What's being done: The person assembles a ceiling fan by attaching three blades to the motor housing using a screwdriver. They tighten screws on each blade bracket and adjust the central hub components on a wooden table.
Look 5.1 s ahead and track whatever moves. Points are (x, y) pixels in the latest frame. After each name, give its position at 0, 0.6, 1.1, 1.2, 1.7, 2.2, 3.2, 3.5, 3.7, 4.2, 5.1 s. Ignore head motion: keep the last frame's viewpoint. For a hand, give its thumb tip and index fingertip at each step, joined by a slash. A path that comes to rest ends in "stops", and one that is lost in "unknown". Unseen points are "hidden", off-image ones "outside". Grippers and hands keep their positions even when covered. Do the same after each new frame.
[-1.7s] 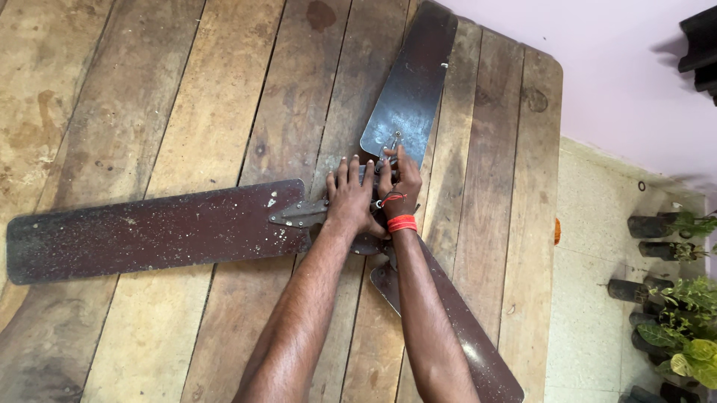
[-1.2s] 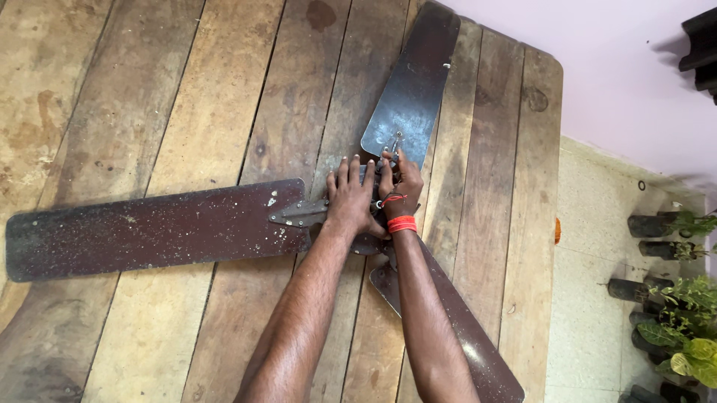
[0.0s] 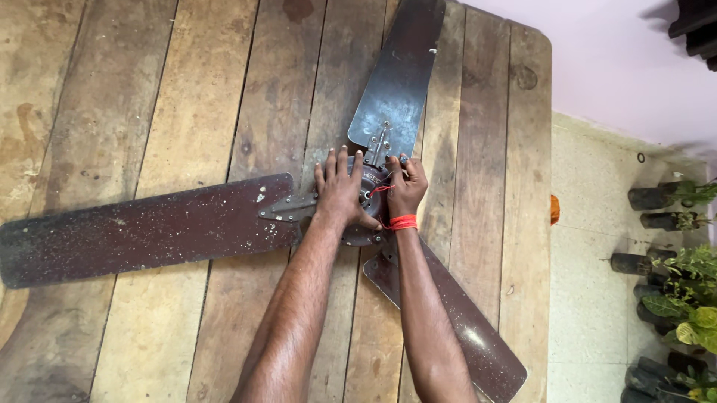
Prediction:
small screwdriver: (398, 160) (394, 164) (394, 159) (394, 162) (396, 161) (398, 164) (451, 249) (449, 287) (434, 280) (424, 238) (412, 233)
left hand: (374, 230)/(355, 150) (375, 234)/(356, 151) (374, 232)/(356, 150) (375, 232)/(356, 151) (374, 232)/(356, 151) (376, 233)/(356, 150) (375, 233)/(359, 151) (380, 249)/(345, 202) (369, 283)/(355, 237) stops
right hand: (393, 159)/(393, 161) (385, 160)/(392, 163) (387, 158)/(399, 144) (385, 158)/(396, 149) (389, 153)/(405, 144) (391, 154)/(394, 163) (454, 242)/(445, 241) (448, 284)/(443, 278) (432, 273)/(430, 269) (416, 236)/(420, 227) (409, 234)/(413, 221)

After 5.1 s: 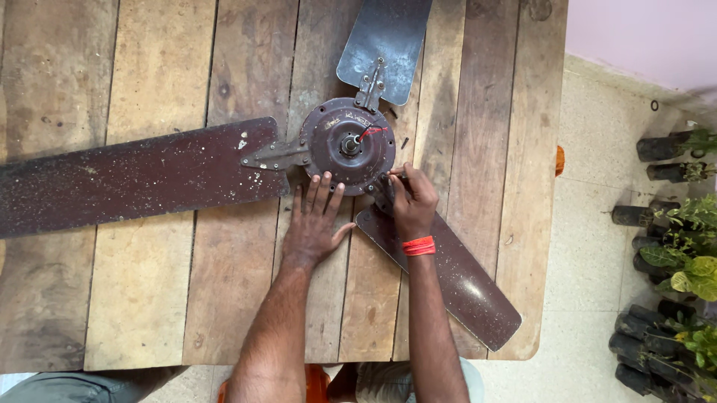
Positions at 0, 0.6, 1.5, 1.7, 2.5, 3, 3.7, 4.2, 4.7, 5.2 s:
small screwdriver: (399, 175) (397, 173) (399, 179) (401, 178) (413, 185) (425, 201) (409, 187) (390, 180) (382, 177) (381, 184)
left hand: (355, 228)/(339, 183) (356, 229)/(341, 184) (357, 230)/(341, 183) (357, 229)/(342, 182) (358, 229)/(343, 182) (364, 229)/(346, 209) (381, 213)/(381, 194) (377, 200)/(379, 189) stops
right hand: (396, 176)/(401, 162) (395, 176)/(397, 165) (391, 175)/(401, 169) (391, 174)/(403, 169) (413, 173)/(415, 182) (423, 195)/(425, 198) (403, 185)/(413, 171) (384, 181)/(395, 167) (380, 181)/(385, 165) (377, 185)/(381, 176)

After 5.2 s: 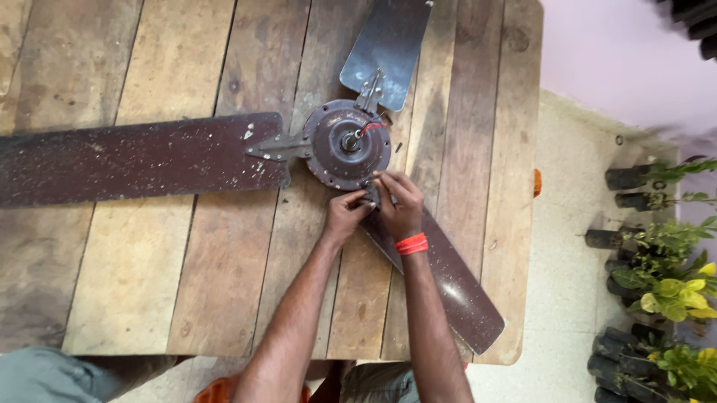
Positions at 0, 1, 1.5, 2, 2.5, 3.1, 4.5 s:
small screwdriver: (379, 179) (381, 183) (378, 181) (378, 178) (408, 203) (405, 240) (322, 146)
left hand: (372, 205)/(371, 191) (372, 204)/(371, 190) (372, 205)/(371, 191) (370, 201)/(370, 189) (371, 203)/(368, 192) (322, 212)/(315, 203) (302, 207)/(263, 193)
right hand: (376, 181)/(380, 172) (370, 179)/(378, 174) (372, 182)/(381, 168) (370, 175)/(376, 166) (412, 197)/(407, 197) (398, 233)/(402, 227) (321, 150)/(321, 138)

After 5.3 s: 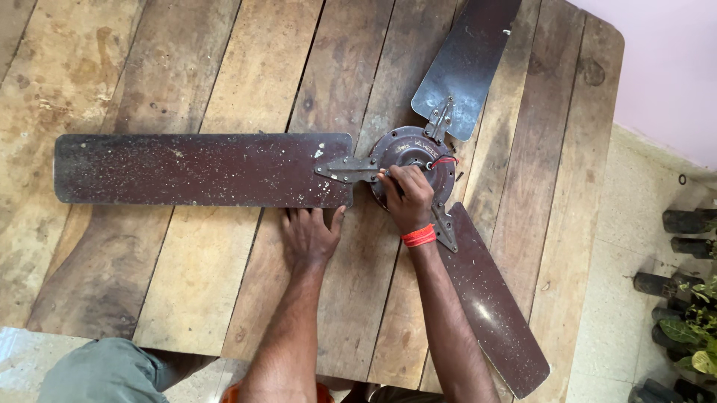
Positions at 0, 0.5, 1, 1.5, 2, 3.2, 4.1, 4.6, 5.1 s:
small screwdriver: (388, 174) (387, 170) (383, 163) (391, 171) (384, 169) (381, 173) (390, 159) stops
left hand: (343, 207)/(318, 205) (346, 210)/(324, 209) (347, 211)/(324, 214) (347, 211)/(323, 205) (346, 209)/(317, 203) (355, 216)/(319, 217) (355, 215)/(319, 207) (354, 219)/(322, 220) (355, 218)/(323, 218)
right hand: (381, 174)/(390, 168) (385, 174)/(388, 165) (380, 170)/(385, 161) (382, 169)/(399, 164) (380, 172)/(387, 164) (380, 179)/(383, 168) (382, 158)/(395, 147) (385, 159)/(391, 142) (382, 157)/(391, 143)

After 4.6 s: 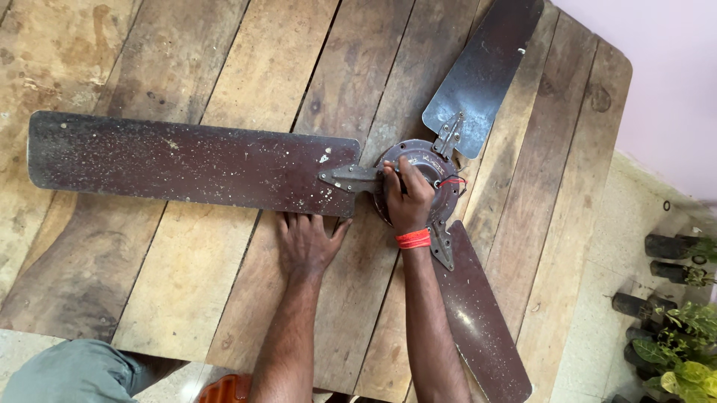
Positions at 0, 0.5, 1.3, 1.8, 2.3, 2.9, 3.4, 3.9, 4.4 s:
small screwdriver: (394, 167) (394, 166) (394, 170) (396, 169) (398, 169) (395, 171) (402, 237) (373, 251) (372, 249)
left hand: (351, 225)/(317, 222) (352, 225)/(318, 221) (351, 224)/(317, 218) (352, 223)/(315, 213) (350, 225)/(316, 222) (351, 224)/(316, 217) (350, 222)/(311, 211) (358, 230)/(317, 209) (341, 236)/(338, 226)
right hand: (391, 169)/(400, 153) (389, 167)/(399, 153) (385, 166)/(402, 155) (386, 163)/(399, 158) (392, 163)/(400, 160) (387, 166)/(397, 157) (397, 231)/(396, 233) (365, 262)/(369, 233) (364, 261)/(369, 232)

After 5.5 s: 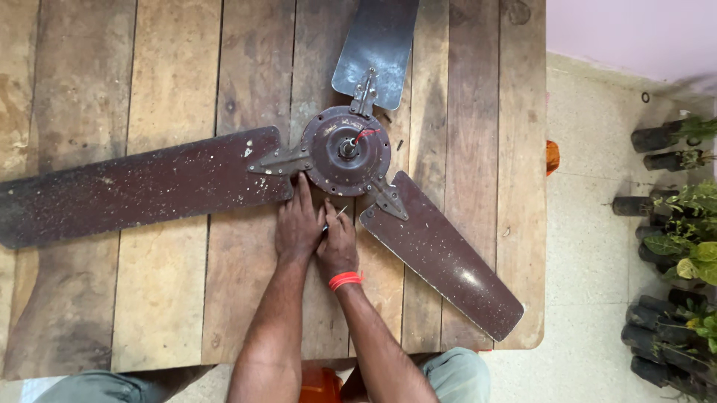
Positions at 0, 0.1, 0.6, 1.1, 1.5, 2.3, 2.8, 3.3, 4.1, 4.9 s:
small screwdriver: (334, 219) (336, 220) (356, 232) (418, 144) (429, 131) (374, 155) (378, 153) (406, 117) (372, 171) (354, 162)
small dark screw: (400, 144) (400, 144) (400, 144) (403, 147) (401, 137) (355, 149) hidden hidden hidden hidden
small dark screw: (389, 116) (389, 116) (389, 116) (389, 116) (389, 116) (389, 116) (389, 116) (396, 117) (355, 155) (343, 148)
right hand: (329, 231)/(329, 202) (330, 231)/(328, 206) (350, 217)/(353, 204) (403, 144)/(410, 138) (402, 133)/(413, 127) (359, 154)/(361, 146) (359, 154)/(366, 143) (398, 116)/(404, 113) (352, 158)/(361, 152) (338, 155)/(342, 151)

